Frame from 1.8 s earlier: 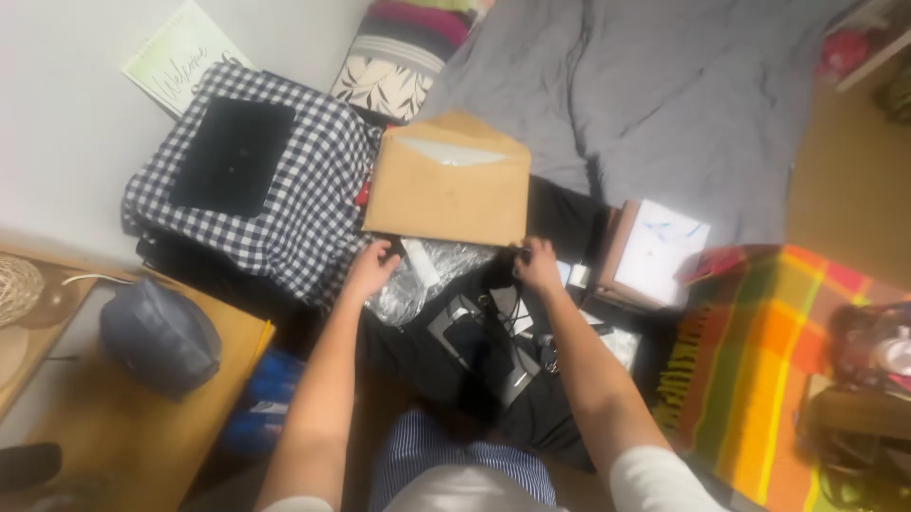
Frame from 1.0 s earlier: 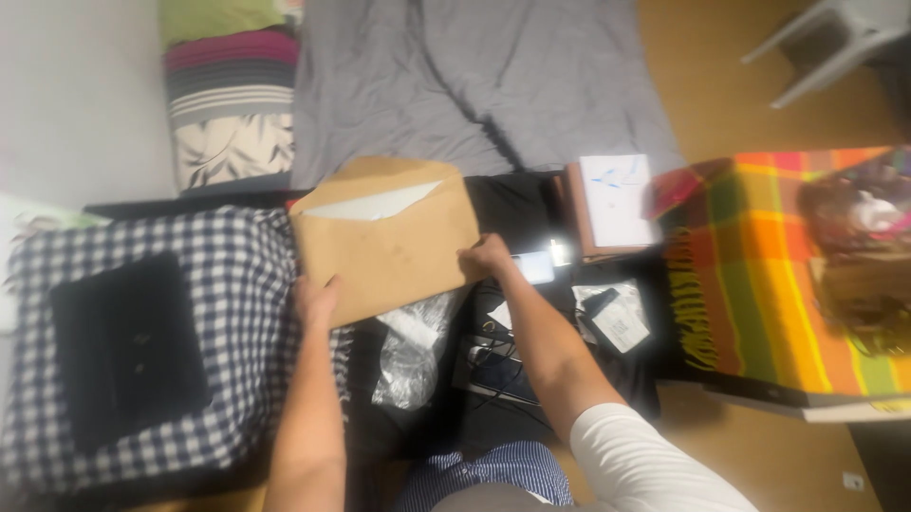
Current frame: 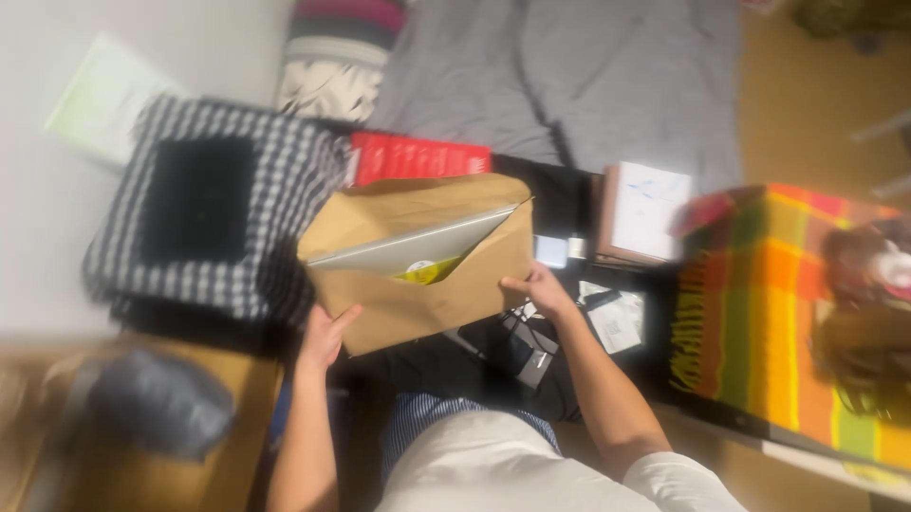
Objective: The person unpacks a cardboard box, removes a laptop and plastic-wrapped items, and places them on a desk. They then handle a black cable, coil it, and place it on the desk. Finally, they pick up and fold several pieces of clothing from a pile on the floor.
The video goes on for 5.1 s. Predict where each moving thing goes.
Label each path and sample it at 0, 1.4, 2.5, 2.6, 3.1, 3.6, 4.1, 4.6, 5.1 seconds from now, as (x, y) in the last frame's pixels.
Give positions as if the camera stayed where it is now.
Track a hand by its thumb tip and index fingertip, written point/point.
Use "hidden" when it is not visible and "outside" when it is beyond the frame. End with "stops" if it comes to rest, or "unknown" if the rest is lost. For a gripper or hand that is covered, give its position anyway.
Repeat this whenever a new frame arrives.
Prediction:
brown paper envelope: (420, 284) (418, 366) (264, 488) (264, 495) outside (309, 458) (338, 451) (352, 454) (321, 477)
silver laptop with stickers: (416, 246) (398, 369) (455, 204) (444, 190) (436, 171) (359, 332) stops
yellow translucent plastic sheet: (428, 270) hidden hidden hidden hidden hidden hidden (363, 461) (339, 350)
left hand: (363, 306)/(345, 281) (362, 383)/(349, 371) outside outside outside outside outside outside outside
right hand: (495, 284)/(497, 266) (476, 348)/(476, 324) (485, 199)/(490, 203) (477, 187)/(485, 193) (436, 190)/(431, 194) (339, 412)/(300, 394) (382, 320)/(405, 335) (381, 407)/(364, 411) (371, 319)/(376, 318)

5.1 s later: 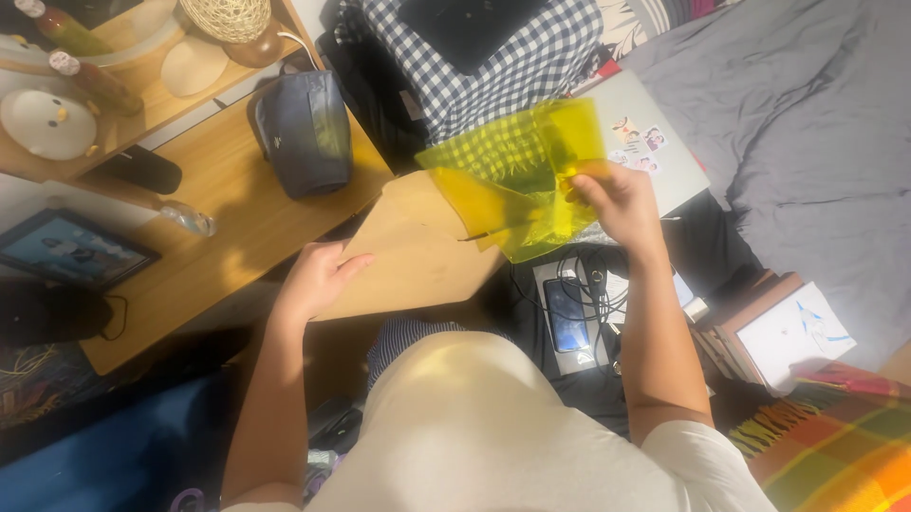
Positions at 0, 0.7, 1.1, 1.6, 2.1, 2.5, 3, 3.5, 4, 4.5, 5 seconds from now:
brown paper envelope: (410, 250) (411, 245) (415, 254) (410, 235) (392, 241) (395, 259) (357, 264) (340, 303) (222, 400) (243, 275) (262, 255)
yellow translucent plastic sheet: (520, 178) (674, 153) (511, 204) (485, 254) (502, 177) (482, 193) (422, 235) hidden hidden hidden hidden
left hand: (360, 263)/(353, 267) (345, 257)/(339, 263) (359, 240)/(354, 251) (361, 221)/(362, 236) (352, 240)/(326, 265) (365, 268)/(344, 285) (326, 283)/(331, 282) (301, 337)/(299, 349) (210, 434)/(206, 411) (221, 343)/(208, 333) (254, 331)/(233, 312)
right hand: (568, 178)/(568, 182) (656, 166)/(670, 160) (543, 209)/(543, 202) (514, 242)/(510, 239) (535, 188)/(534, 185) (513, 196)/(522, 198) (435, 248)/(428, 244) (379, 312)/(361, 321) (274, 264)/(262, 243) (480, 202)/(480, 199) (568, 216)/(563, 220)

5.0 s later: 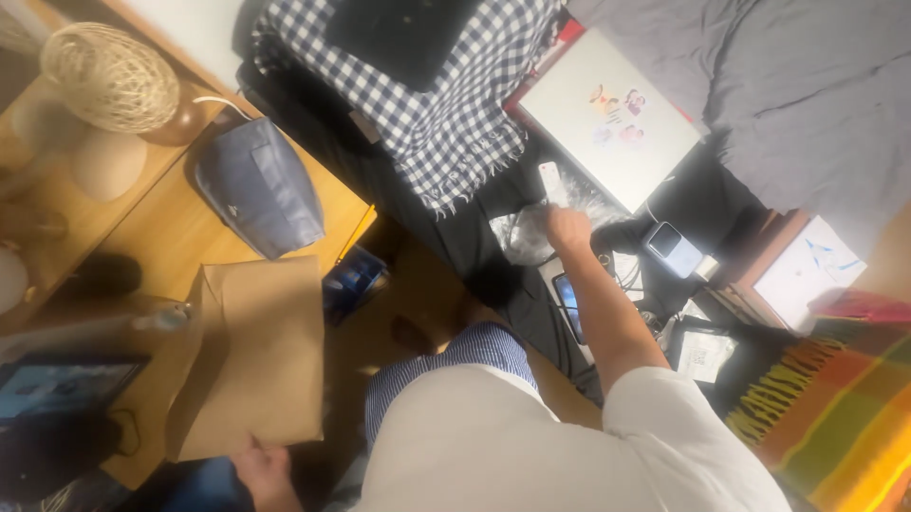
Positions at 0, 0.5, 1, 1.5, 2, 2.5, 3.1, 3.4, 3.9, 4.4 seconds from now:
brown paper envelope: (253, 358) (260, 361) (265, 362) (267, 358) (247, 379) (286, 378) (252, 300) (225, 250) hidden hidden
clear plastic bag: (530, 235) (537, 235) (596, 223) (557, 231) (569, 245) (540, 328) (447, 345) (418, 329) (489, 355) (476, 318)
white remote control: (552, 186) (547, 185) (626, 172) (570, 190) (536, 240) (567, 266) (515, 280) (508, 292) (540, 367) (549, 299)
left hand: (271, 431)/(243, 419) (248, 420)/(227, 426) (279, 438)/(254, 425) (258, 420)/(231, 424) (248, 439)/(242, 437) (278, 437)/(278, 428) (273, 361)/(278, 344) (337, 318)/(333, 303) (470, 310)/(479, 313) (450, 303)/(448, 292)
right hand: (558, 218)/(554, 221) (547, 203)/(565, 173) (639, 146)/(614, 147) (566, 187)/(559, 193) (518, 250)/(530, 239) (554, 285)/(553, 278) (499, 281)/(504, 275) (492, 269)/(501, 258) (527, 332)/(546, 323) (541, 294)/(550, 277)

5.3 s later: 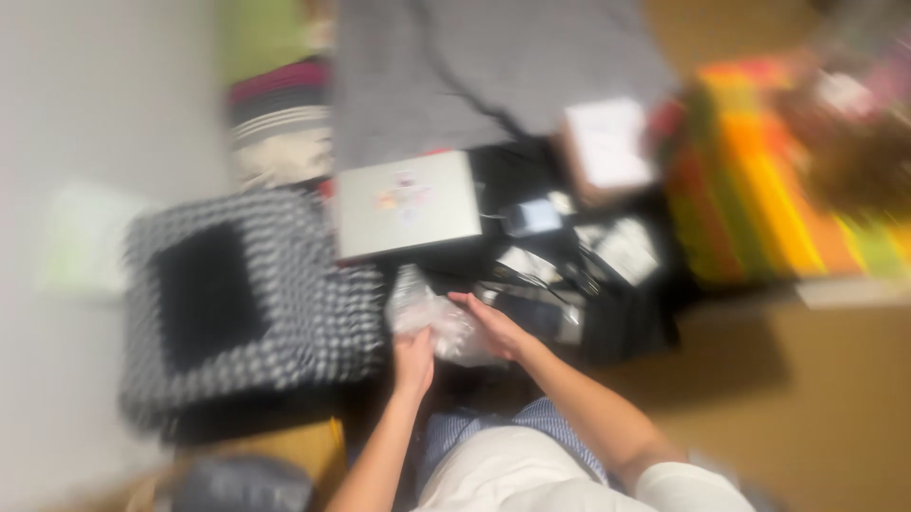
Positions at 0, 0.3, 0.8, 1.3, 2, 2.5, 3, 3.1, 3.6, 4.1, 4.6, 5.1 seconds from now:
clear plastic bag: (441, 321) (588, 340) (772, 415) outside outside outside outside outside hidden hidden hidden hidden
white remote control: (353, 294) (317, 278) stops
left hand: (437, 324)/(427, 313) (586, 345)/(597, 322) (792, 382)/(795, 404) outside outside outside outside outside outside outside unknown
right hand: (467, 292)/(455, 295) (609, 325)/(607, 310) (806, 427)/(806, 409) outside outside outside outside outside outside outside outside unknown

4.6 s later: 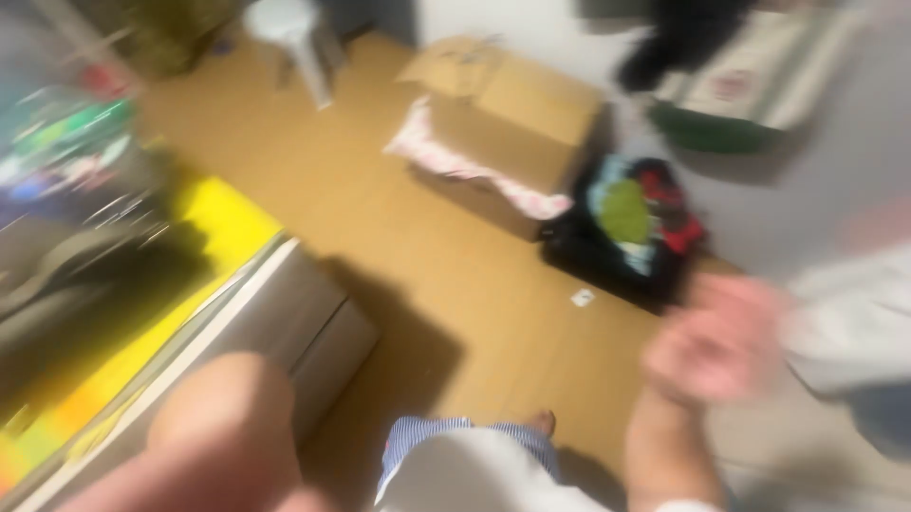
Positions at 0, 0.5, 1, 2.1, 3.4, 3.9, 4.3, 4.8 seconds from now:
right hand: (732, 309)/(706, 304) (326, 455)/(345, 425) (72, 497)/(40, 493) outside outside outside outside outside

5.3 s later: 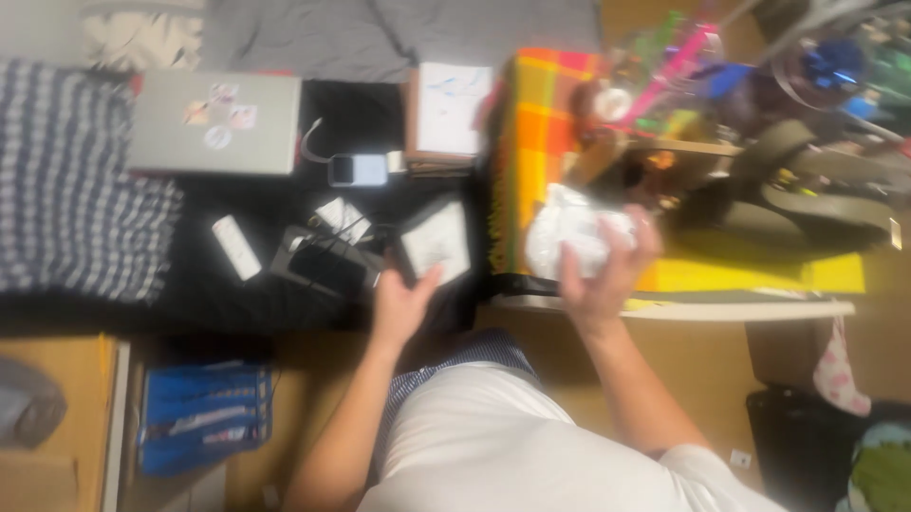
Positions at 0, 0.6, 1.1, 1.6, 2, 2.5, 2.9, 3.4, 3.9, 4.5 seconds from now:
black parcel with white label: (433, 245) (229, 431) outside outside outside outside hidden hidden hidden hidden
white plastic parcel with barcode: (574, 236) hidden hidden hidden hidden hidden hidden (618, 406) stops
left hand: (443, 270)/(421, 251) (262, 436)/(212, 443) outside outside outside outside outside outside (412, 416)/(393, 422) (345, 387)/(350, 348)
right hand: (559, 245)/(600, 221) (252, 434)/(232, 409) outside outside outside outside outside outside (431, 508)/(431, 497) (459, 435)/(455, 424)

